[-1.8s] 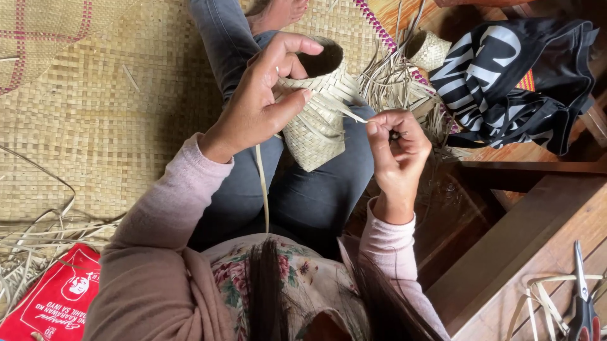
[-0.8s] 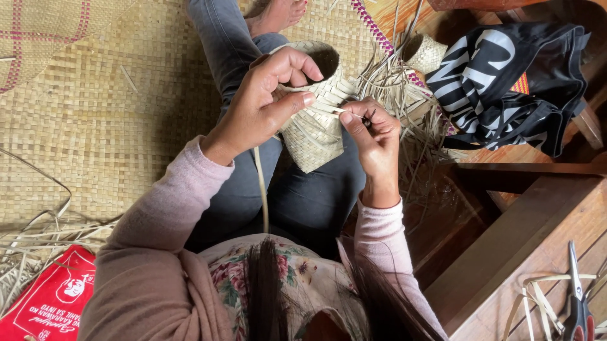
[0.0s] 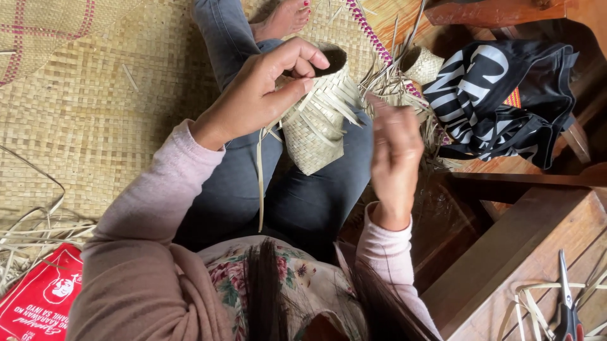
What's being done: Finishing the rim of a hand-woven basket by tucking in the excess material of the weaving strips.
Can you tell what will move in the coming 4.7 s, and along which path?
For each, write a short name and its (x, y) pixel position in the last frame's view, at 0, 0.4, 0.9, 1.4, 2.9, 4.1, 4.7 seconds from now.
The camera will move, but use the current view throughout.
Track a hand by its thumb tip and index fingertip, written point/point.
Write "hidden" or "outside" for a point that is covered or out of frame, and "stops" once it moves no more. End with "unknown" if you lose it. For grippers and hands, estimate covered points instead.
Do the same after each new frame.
woven straw basket with loose strips: (317, 108) (316, 110) (311, 112) stops
small dark metal tweezers: (357, 120) (349, 116) (350, 129) (350, 122) (349, 131) (321, 122) (319, 118)
left hand: (313, 85)/(324, 67) (315, 98)/(325, 67) (314, 104)/(332, 58) (305, 104)/(325, 105) (316, 117)/(320, 120) (286, 107)/(283, 100) (298, 111)/(289, 98)
right hand: (376, 120)/(369, 95) (341, 128)/(333, 107) (334, 126)/(322, 108) (330, 124)/(327, 113) (332, 121)/(329, 119) (322, 127)/(322, 120) (336, 132)/(323, 118)

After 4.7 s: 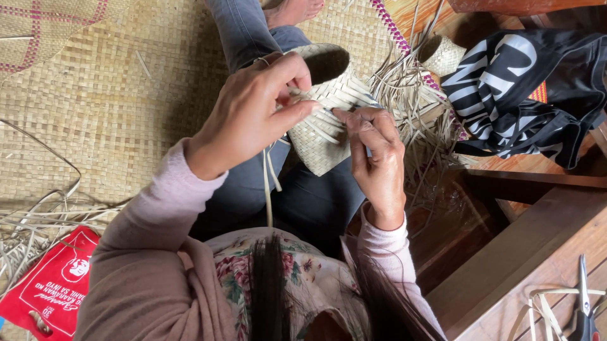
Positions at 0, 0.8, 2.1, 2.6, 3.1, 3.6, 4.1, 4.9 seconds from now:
small dark metal tweezers: (332, 114) (344, 118) hidden hidden hidden (342, 166) (354, 156) (372, 142)
left hand: (311, 106)/(301, 93) (292, 94)/(297, 94) (330, 134)/(336, 121) (334, 120)/(343, 98) (326, 131)/(332, 101) (312, 126)/(312, 108) (323, 125)/(331, 113) (320, 131)/(322, 120)
right hand: (349, 129)/(336, 114) (352, 132)/(344, 113) (330, 128)/(336, 134) (324, 127)/(337, 123) (326, 133)/(334, 136) (318, 131)/(326, 132) (317, 132)/(329, 133) (344, 128)/(351, 134)

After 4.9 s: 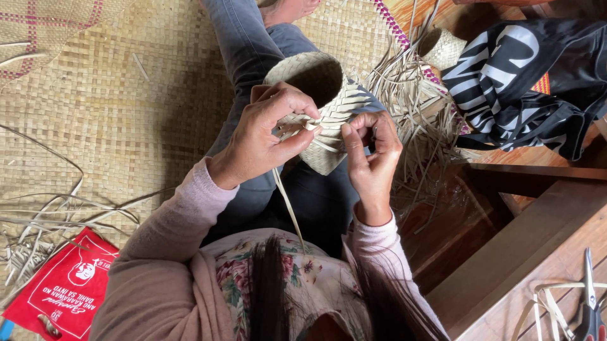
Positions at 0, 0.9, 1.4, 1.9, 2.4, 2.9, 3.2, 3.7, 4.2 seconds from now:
woven straw basket with loose strips: (313, 111) (315, 108) (315, 107) (317, 107) (316, 107) (314, 107) (316, 107) (326, 110) (356, 116)
small dark metal tweezers: (370, 137) (371, 137) (377, 126) (378, 129) (378, 129) (378, 126) (380, 126) (381, 135) (425, 150)
left hand: (316, 127)/(318, 116) (313, 122)/(313, 116) (306, 114)/(305, 99) (312, 113)/(306, 96) (295, 107)/(306, 94) (296, 107)/(287, 88) (307, 107)/(306, 81) (311, 109)/(332, 86) (353, 112)/(377, 65)
right hand: (341, 124)/(348, 130) (333, 121)/(336, 124) (340, 119)/(348, 122) (341, 121)/(350, 125) (345, 122)/(352, 121) (344, 121)/(350, 122) (347, 120)/(352, 121) (353, 124)/(357, 125) (395, 131)/(400, 129)

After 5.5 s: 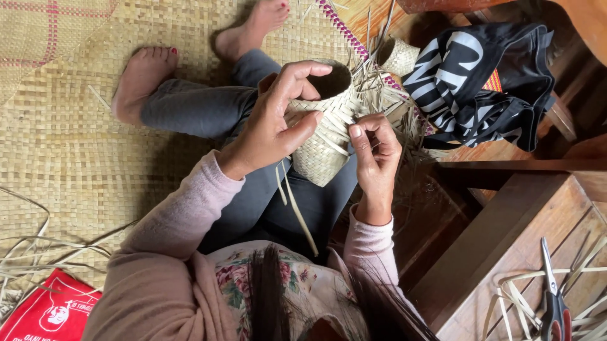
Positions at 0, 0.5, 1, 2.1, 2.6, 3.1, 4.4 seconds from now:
small dark metal tweezers: (376, 146) (399, 139) hidden hidden hidden hidden hidden
left hand: (316, 117)/(324, 67) (317, 121)/(327, 76) (323, 133)/(354, 77) (317, 109)/(345, 65) (322, 110)/(341, 66) (316, 114)/(333, 69) (302, 110)/(325, 76)
right hand: (353, 129)/(354, 134) (375, 119)/(386, 115) (348, 128)/(356, 117) (385, 134)/(390, 124) (343, 133)/(343, 122) (333, 127)/(334, 118) (329, 128)/(328, 117)

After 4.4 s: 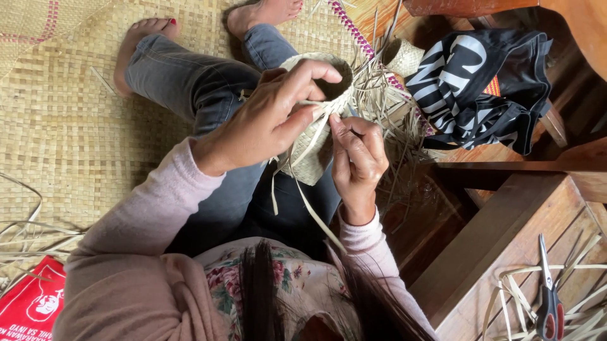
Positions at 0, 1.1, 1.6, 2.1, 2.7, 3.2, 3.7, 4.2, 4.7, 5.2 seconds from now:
small dark metal tweezers: hidden (339, 128) (343, 129) (339, 129) (340, 132) (338, 129) (338, 127) (333, 124) (361, 134) (357, 137)
left hand: (306, 109)/(332, 74) (322, 137)/(321, 121) (325, 139)/(326, 135) (329, 136)/(329, 139) (307, 112)/(316, 119) (307, 111)/(314, 118) (310, 109)/(318, 118) (312, 109)/(316, 111) (310, 116)/(319, 116) (321, 117)/(323, 122)
right hand: (333, 128)/(333, 118) (330, 132)/(329, 128) (327, 135)/(329, 129) (327, 136)/(326, 133) (328, 127)/(339, 122) (331, 125)/(335, 118) (331, 125)/(335, 115) (337, 131)/(335, 118) (342, 135)/(351, 130) (329, 131)/(339, 129)

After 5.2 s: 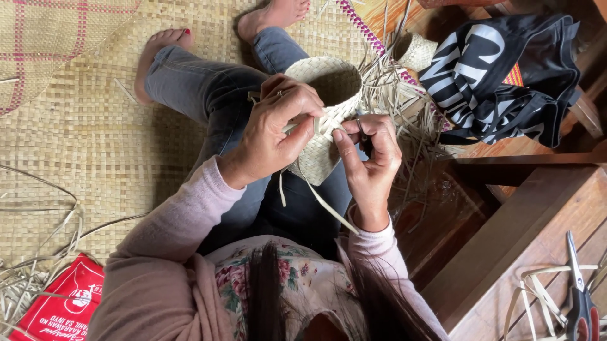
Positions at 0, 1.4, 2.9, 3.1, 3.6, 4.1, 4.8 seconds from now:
small dark metal tweezers: (361, 133) (356, 148) (347, 129) (339, 122) (334, 129) (339, 138) (346, 151)
left hand: (322, 113)/(324, 118) (327, 146)/(335, 135) (321, 129)/(330, 115) (322, 130)/(331, 114) (324, 137)/(331, 123) (316, 137)/(327, 121) (314, 134)/(328, 121)
right hand: (332, 127)/(342, 125) (328, 134)/(337, 144) (354, 132)/(350, 123) (338, 121)/(345, 123) (328, 127)/(343, 124) (330, 127)/(347, 128) (327, 148)/(335, 147)

